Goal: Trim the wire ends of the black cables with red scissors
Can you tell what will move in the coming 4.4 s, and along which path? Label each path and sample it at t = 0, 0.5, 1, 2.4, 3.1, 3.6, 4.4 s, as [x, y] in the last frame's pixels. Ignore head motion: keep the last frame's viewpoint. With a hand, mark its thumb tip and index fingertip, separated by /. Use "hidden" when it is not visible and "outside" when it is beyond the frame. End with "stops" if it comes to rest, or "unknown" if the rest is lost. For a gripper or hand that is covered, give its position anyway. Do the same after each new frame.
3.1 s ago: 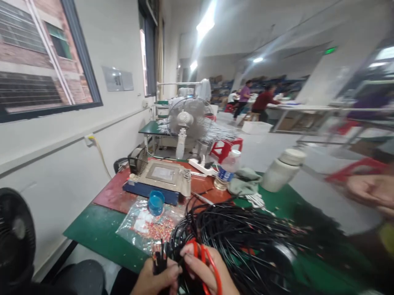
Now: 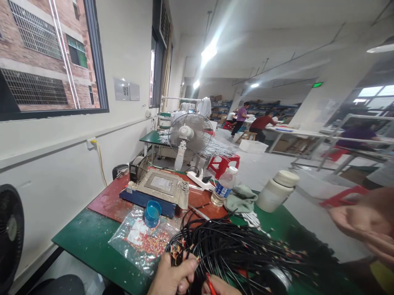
red scissors: hidden hidden [196, 271] [188, 276] stops
bundle of black cables: [215, 246] [210, 246] [205, 247] [199, 250] stops
left hand: [196, 256]/[195, 267] [188, 256]/[188, 263] [172, 264]/[173, 267] [169, 268]/[170, 277] [168, 274]/[169, 282] [167, 273]/[169, 279] [165, 267]/[168, 275]

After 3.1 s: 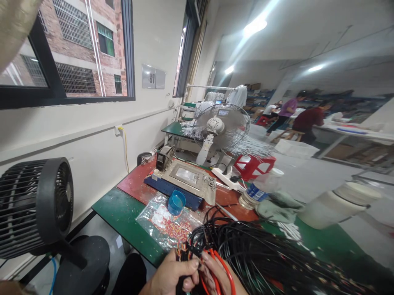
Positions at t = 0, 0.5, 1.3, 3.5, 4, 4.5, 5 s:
red scissors: [217, 269] [217, 268] [217, 268] [214, 252] [209, 256] stops
left hand: [199, 260]/[197, 267] [198, 259]/[197, 265] [196, 254]/[196, 261] [189, 249]/[190, 256] [193, 257]/[196, 267] [193, 257]/[195, 264] [194, 261]/[195, 269]
right hand: [202, 251]/[203, 271] [204, 253]/[203, 273] [205, 251]/[205, 276] [198, 244]/[197, 254] [195, 244]/[194, 258] [197, 246]/[194, 256] [196, 248]/[194, 258]

